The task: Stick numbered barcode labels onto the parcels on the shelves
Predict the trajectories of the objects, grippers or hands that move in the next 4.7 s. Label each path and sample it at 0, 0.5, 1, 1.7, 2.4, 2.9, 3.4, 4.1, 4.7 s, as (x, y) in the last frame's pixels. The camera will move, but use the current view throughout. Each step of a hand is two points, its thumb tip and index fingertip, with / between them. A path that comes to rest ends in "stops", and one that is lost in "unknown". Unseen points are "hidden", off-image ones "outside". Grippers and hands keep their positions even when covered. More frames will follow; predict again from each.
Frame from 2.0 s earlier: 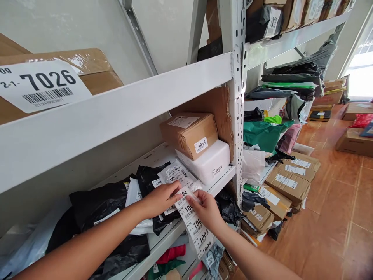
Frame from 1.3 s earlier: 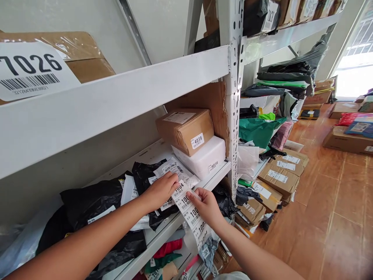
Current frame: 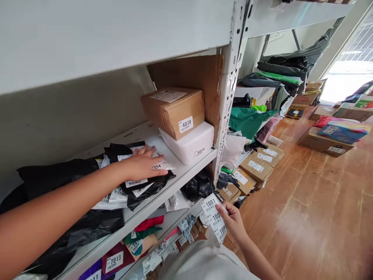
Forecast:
strip of barcode labels on white backing paper: (215, 219) (210, 220) (214, 220) (209, 227) (189, 211) (188, 208) (186, 208) (188, 208) (185, 212)
barcode label 1001: (210, 205) (206, 210) (213, 212) (209, 221) (186, 206) (186, 204) (186, 204) (187, 203) (184, 204)
left hand: (165, 174)/(163, 159) (202, 208)/(202, 211) (184, 203)/(175, 195) (177, 203)/(177, 199) (179, 201)/(179, 195) (175, 194)/(174, 188) (175, 196)/(175, 189) (175, 195)/(174, 189) (178, 200)/(181, 203)
right hand: (218, 207)/(224, 217) (207, 216)/(207, 213) (215, 214)/(212, 216) (210, 224)/(209, 223) (187, 206)/(183, 204) (188, 203)/(187, 204) (187, 203)/(186, 203) (189, 202)/(187, 202) (187, 201)/(185, 205)

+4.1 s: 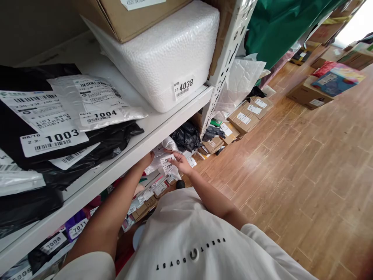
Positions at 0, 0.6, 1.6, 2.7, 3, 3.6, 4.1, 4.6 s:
strip of barcode labels on white backing paper: (168, 166) (165, 169) (155, 172) (167, 169) (169, 168) (187, 167) (180, 159) (179, 160)
left hand: (154, 152)/(152, 146) (156, 157)/(160, 160) unknown
right hand: (169, 160)/(167, 159) (167, 159)/(165, 162) (154, 163)/(156, 167) (166, 157)/(165, 162) unknown

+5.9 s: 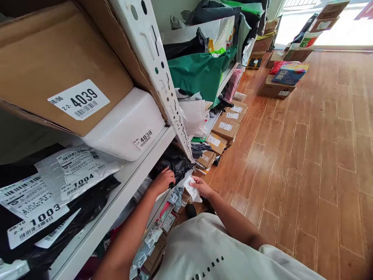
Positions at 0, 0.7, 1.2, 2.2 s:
strip of barcode labels on white backing paper: (191, 187) (177, 186) (189, 188) (180, 172)
left hand: (171, 182)/(177, 182) (172, 175)/(171, 176) (176, 174)/(170, 170) (173, 162)/(172, 163)
right hand: (189, 185)/(187, 183) (174, 179)/(178, 182) (187, 184)/(193, 185) (176, 165)/(180, 167)

